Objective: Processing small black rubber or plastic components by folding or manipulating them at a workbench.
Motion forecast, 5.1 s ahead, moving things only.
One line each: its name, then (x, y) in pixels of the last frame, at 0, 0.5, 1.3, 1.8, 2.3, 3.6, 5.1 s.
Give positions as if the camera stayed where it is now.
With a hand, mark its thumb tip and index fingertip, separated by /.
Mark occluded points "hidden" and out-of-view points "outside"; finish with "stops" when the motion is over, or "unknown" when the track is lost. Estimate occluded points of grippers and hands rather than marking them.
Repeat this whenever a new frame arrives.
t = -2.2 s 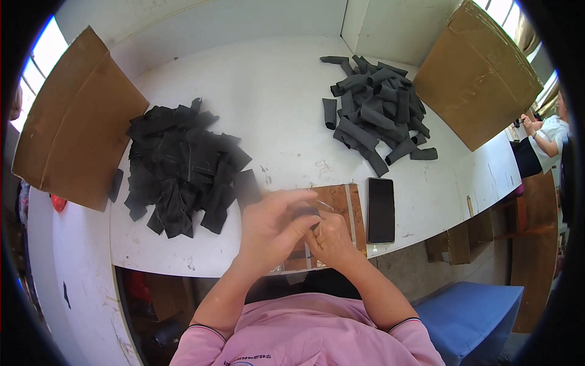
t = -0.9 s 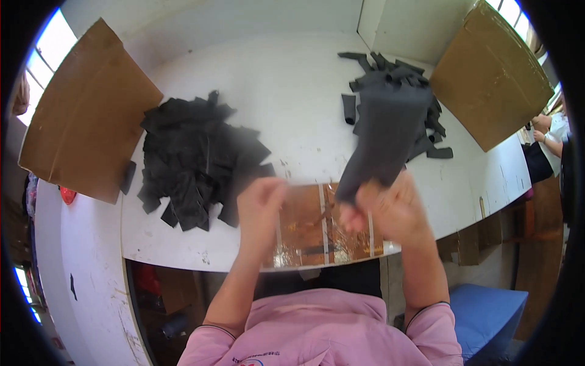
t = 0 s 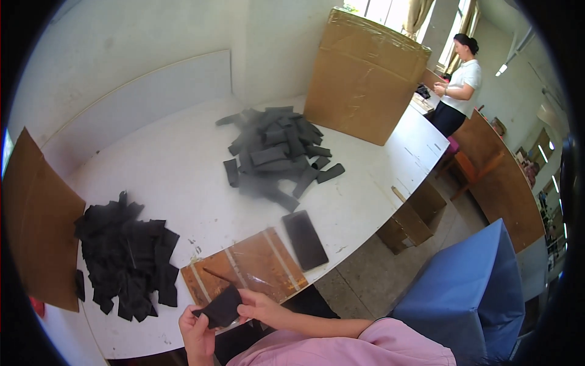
dark grey fabric sleeve: (220, 308) (251, 293) (237, 282) (220, 293) (207, 300) (208, 320) (190, 273)
left hand: (203, 313)/(201, 310) (228, 295)/(226, 291) (241, 287)/(240, 280) (236, 295)/(238, 293) (240, 301)/(237, 300) (236, 321)/(233, 299) (194, 264)/(199, 250)
right hand: (236, 309)/(226, 296) (247, 296)/(244, 293) (251, 287)/(257, 283) (266, 287)/(263, 285) (252, 309)/(252, 287) (247, 296)/(252, 301) (217, 254)/(227, 265)

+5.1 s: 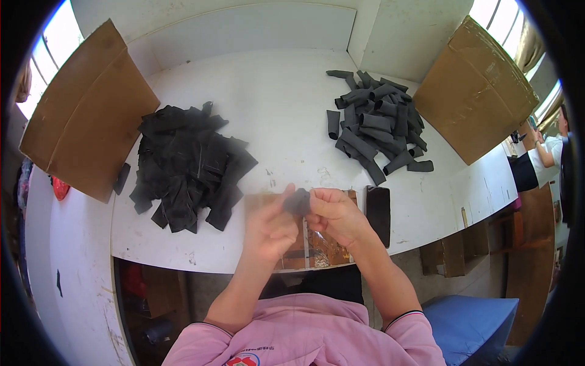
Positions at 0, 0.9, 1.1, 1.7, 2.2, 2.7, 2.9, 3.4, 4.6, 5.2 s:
dark grey fabric sleeve: (298, 203) (298, 206) (308, 208) (307, 209) (313, 208) (314, 209) (307, 211) (303, 213) hidden hidden
left hand: (275, 196)/(286, 184) (289, 207)/(290, 187) (297, 209)/(301, 195) (319, 216)/(316, 205) (321, 217)/(321, 207) (320, 207)/(316, 204) (293, 201)/(298, 195) (296, 205)/(296, 198) (341, 296)/(338, 295) (334, 293)/(332, 291)
right hand: (307, 195)/(311, 210) (304, 198)/(304, 207) (310, 199)/(311, 201) (304, 222)/(307, 211) (303, 225)/(304, 218) (304, 222)/(307, 222) (305, 222)/(316, 219) (300, 225)/(309, 225) outside/(206, 362) (216, 365)/(213, 361)

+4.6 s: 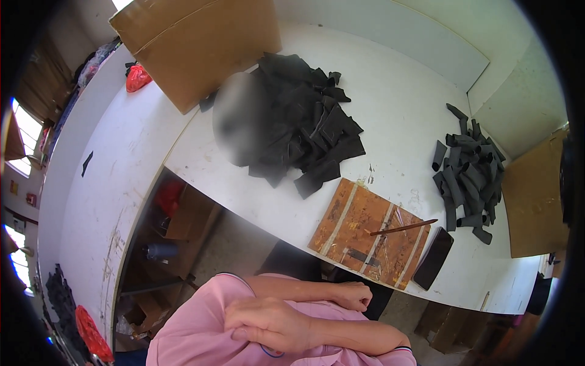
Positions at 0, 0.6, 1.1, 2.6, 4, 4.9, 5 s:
dark grey fabric sleeve: (317, 178) (317, 178) (317, 178) (369, 249) (380, 251) (364, 241) (370, 233)
left hand: (362, 311)/(360, 308) (358, 305)/(357, 302) (350, 302)/(349, 298) (361, 232)/(364, 224) (373, 250)/(372, 248) (362, 253)/(363, 240) (362, 252)/(365, 239)
right hand: (237, 337)/(229, 326) (241, 334)/(237, 328) (265, 346)/(252, 342) (380, 260)/(379, 260) (374, 270)/(387, 259) (372, 254)/(378, 249) (373, 252)/(368, 251)

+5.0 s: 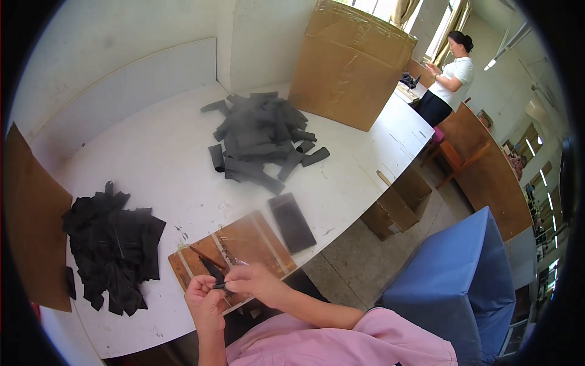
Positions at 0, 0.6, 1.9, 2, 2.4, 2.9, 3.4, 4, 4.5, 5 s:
dark grey fabric sleeve: (215, 274) (224, 294) (218, 286) (220, 288) (223, 337) (173, 254) (201, 262) (184, 259) (198, 266) (201, 263)
left hand: (222, 292)/(213, 283) (221, 308)/(211, 292) (210, 287)/(201, 281) (212, 288)/(199, 281) (204, 318)/(208, 312) (157, 256)/(161, 229) (190, 262)/(186, 242) (172, 260)/(177, 240) (196, 266)/(191, 252) (189, 263)/(194, 248)
right hand: (228, 284)/(227, 286) (225, 287)/(229, 293) (225, 286)/(230, 284) (226, 285)/(231, 286) (221, 315)/(228, 317) (186, 238)/(193, 248) (195, 243)/(203, 255) (194, 250)/(202, 260) (201, 255)/(208, 264) (207, 252)/(211, 260)

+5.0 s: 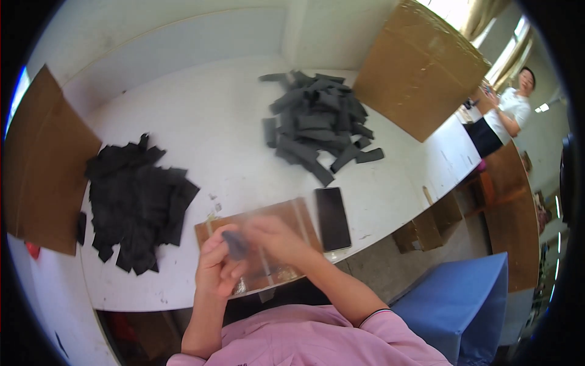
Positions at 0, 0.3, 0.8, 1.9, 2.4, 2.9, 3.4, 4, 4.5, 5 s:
dark grey fabric sleeve: (235, 244) (250, 239) (241, 237) (256, 231) (237, 235) (237, 235) (232, 237) (236, 238) (219, 235) (222, 236)
left hand: (222, 242)/(231, 227) (231, 245)/(229, 224) (226, 247)/(223, 238) (261, 235)/(257, 229) (240, 237)/(239, 235) (249, 239)/(243, 236) (234, 239)/(234, 229) (226, 239)/(228, 229) (200, 230)/(204, 224) (206, 230)/(208, 228)
right hand: (243, 233)/(246, 242) (252, 231)/(255, 236) (245, 251)/(258, 244) (250, 246)/(252, 241) (240, 249)/(246, 242) (238, 250)/(245, 244) (237, 247)/(245, 239) (239, 248)/(249, 242) (237, 249)/(251, 247) (235, 249)/(250, 248)

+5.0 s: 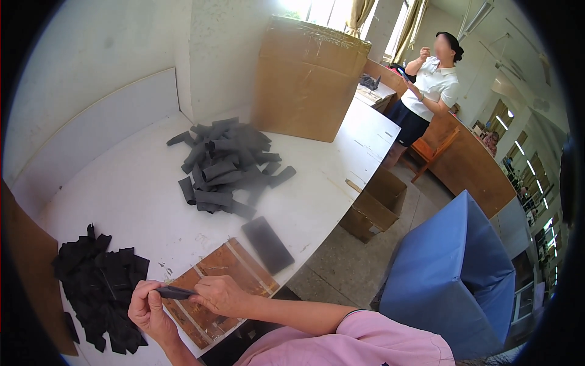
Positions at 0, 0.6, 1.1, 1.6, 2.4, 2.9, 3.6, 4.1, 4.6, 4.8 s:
dark grey fabric sleeve: (175, 293) (140, 279) (228, 171) stops
left hand: (155, 289)/(158, 288) (164, 311)/(169, 310) (160, 314)/(164, 314) stops
right hand: (192, 301)/(204, 296) (169, 267)/(184, 265) (213, 245)/(218, 249) (214, 253)/(216, 251) stops

